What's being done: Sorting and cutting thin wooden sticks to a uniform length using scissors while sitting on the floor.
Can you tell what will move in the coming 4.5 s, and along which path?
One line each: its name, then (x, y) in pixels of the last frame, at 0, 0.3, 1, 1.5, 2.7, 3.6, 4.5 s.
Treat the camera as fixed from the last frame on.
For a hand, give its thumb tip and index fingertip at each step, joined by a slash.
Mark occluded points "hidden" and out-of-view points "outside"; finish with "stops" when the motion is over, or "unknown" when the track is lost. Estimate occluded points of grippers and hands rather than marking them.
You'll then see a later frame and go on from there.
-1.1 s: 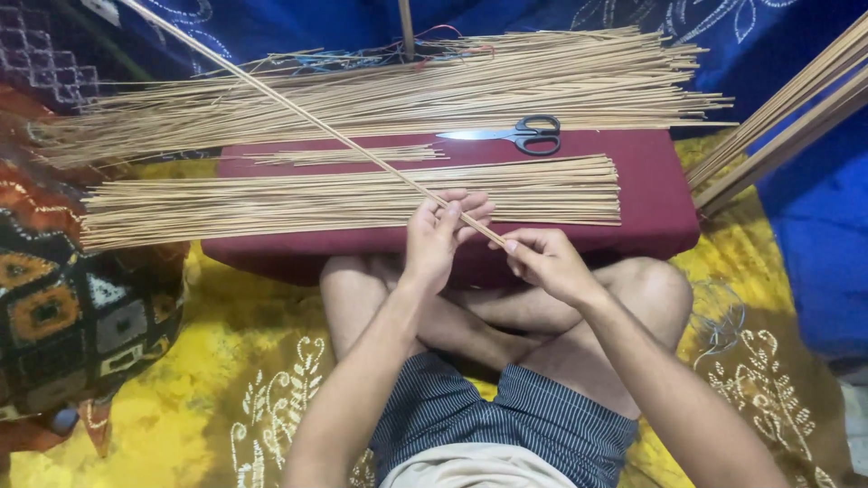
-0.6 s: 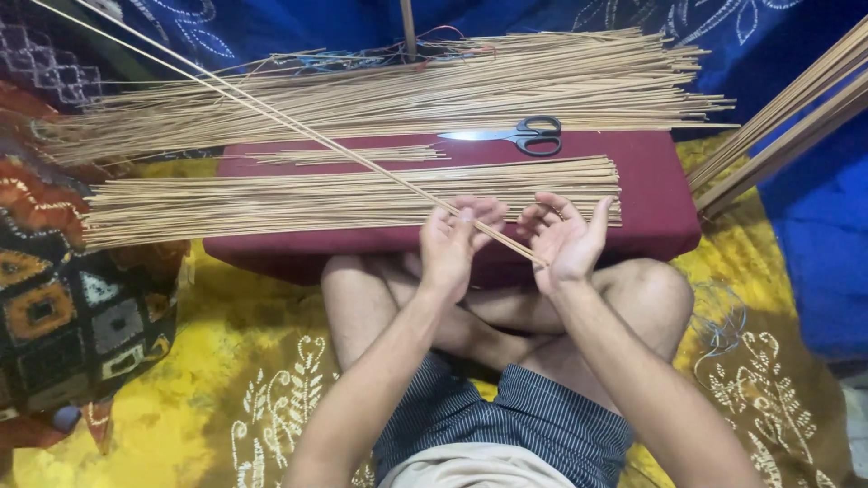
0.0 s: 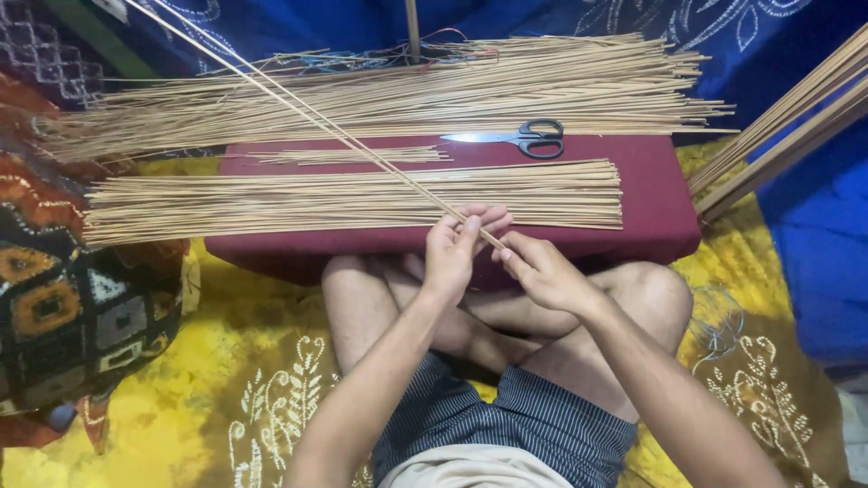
pair of long thin wooden sticks: (330, 130) (331, 138) (326, 139) (336, 146) (401, 207) (474, 240) (468, 245)
left hand: (474, 217)/(482, 206) (413, 185)/(422, 172) (410, 187)/(413, 160) (449, 210)/(460, 200) (428, 212)/(444, 203) (409, 189)/(429, 177) (423, 185)/(432, 167)
right hand: (505, 252)/(499, 265) (533, 267)/(525, 280) (513, 258)/(499, 273) (494, 251)/(482, 257) (488, 253)/(472, 257) (494, 252)/(485, 265) (557, 157)/(558, 141)

